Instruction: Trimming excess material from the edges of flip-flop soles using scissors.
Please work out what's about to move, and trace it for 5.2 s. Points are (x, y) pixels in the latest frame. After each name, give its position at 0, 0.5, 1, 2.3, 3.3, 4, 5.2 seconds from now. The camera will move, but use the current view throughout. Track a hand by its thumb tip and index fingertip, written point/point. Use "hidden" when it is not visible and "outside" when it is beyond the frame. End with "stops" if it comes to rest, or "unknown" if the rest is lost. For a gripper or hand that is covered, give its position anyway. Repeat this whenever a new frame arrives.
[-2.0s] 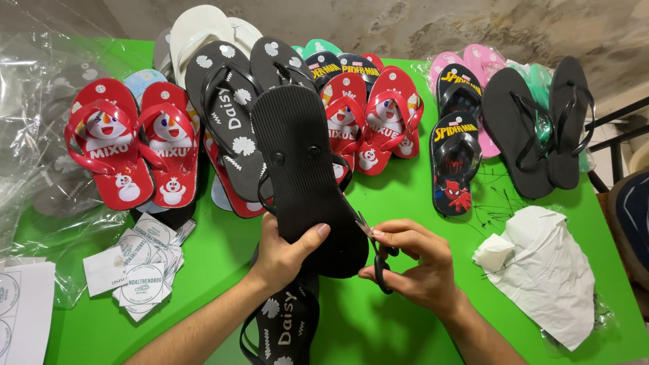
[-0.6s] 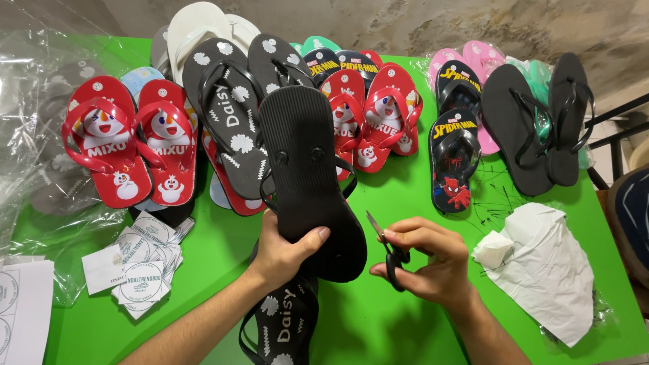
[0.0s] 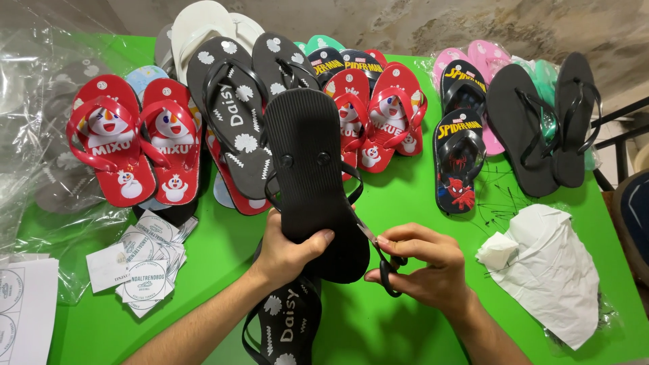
left hand: (331, 230)/(343, 212) (333, 232)/(333, 229) (334, 237)/(335, 235) (329, 229)/(330, 220) (330, 229)/(329, 225) (332, 232)/(331, 231) (336, 234)/(331, 236)

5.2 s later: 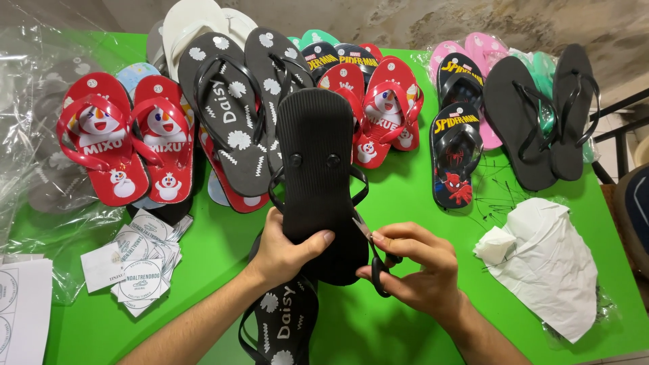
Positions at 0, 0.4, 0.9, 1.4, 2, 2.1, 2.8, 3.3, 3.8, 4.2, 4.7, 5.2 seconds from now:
left hand: (331, 231)/(326, 234) (330, 231)/(323, 239) (331, 231)/(323, 239) (334, 234)/(327, 235) (330, 230)/(317, 242) (330, 230)/(318, 242) (328, 232)/(331, 222) (338, 233)/(337, 212) (340, 232)/(335, 210) (342, 230)/(338, 207) (343, 232)/(337, 210) (344, 233)/(335, 213)

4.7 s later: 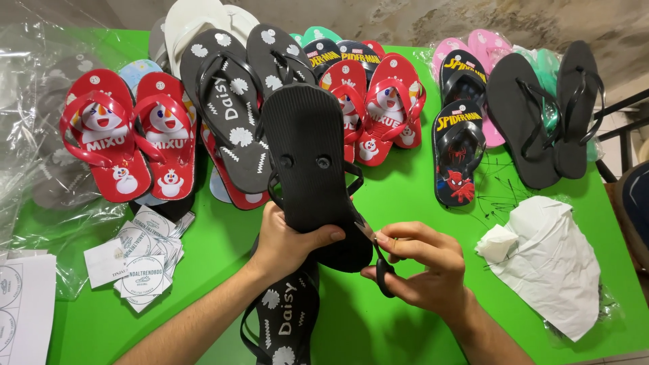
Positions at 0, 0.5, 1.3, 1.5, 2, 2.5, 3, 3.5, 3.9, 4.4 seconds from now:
black flip-flop with ribbed sole: (313, 180) (313, 181) (309, 178) (308, 178) (310, 178) (306, 176) (302, 174) (303, 176) (301, 174) (306, 176)
left hand: (345, 228)/(339, 206) (346, 230)/(337, 209) (343, 224)/(336, 207) (342, 224)/(338, 205) (342, 224)/(338, 207) (338, 220)/(334, 203) (334, 214)/(333, 200) (334, 216)/(328, 204) stops
right hand: (363, 271)/(380, 243) (367, 266)/(379, 244) (370, 256)/(381, 243) (365, 269)/(385, 240) (366, 267)/(379, 243) (366, 275)/(383, 244) (362, 267)/(380, 247) (361, 275)/(378, 243) stops

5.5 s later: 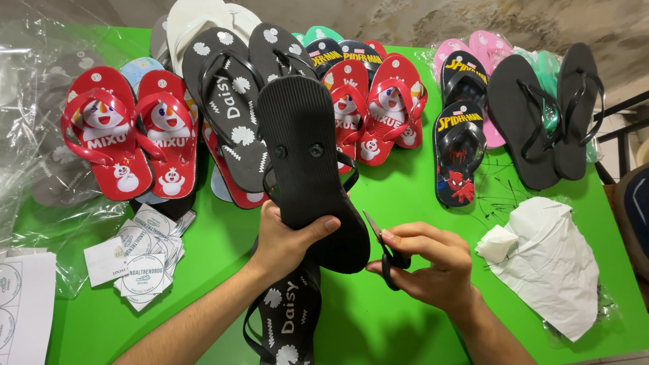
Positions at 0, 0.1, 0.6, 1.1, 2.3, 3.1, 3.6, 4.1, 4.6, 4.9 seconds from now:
left hand: (340, 217)/(335, 203) (339, 218)/(333, 205) (338, 216)/(332, 205) (340, 220)/(330, 215) (341, 225)/(337, 199) (339, 220)/(338, 194) (338, 219)/(333, 205) (339, 218)/(338, 201) (338, 218)/(326, 213) (339, 217)/(337, 202)

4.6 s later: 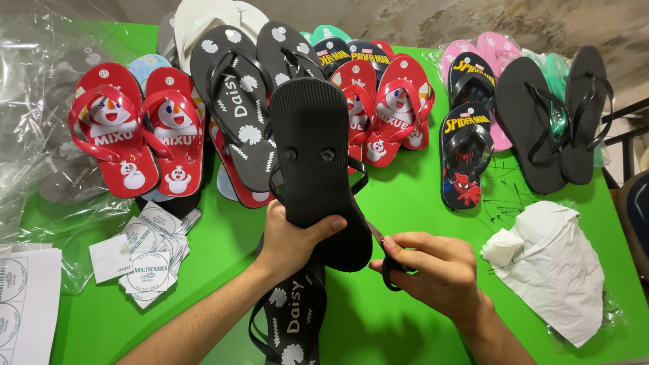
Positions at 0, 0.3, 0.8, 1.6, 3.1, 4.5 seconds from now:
left hand: (344, 218)/(331, 213) (346, 218)/(343, 203) (345, 218)/(335, 212) (346, 221)/(335, 217) (347, 223)/(340, 213) (346, 222)/(343, 209)
right hand: (373, 262)/(386, 251) (371, 272)/(390, 248) stops

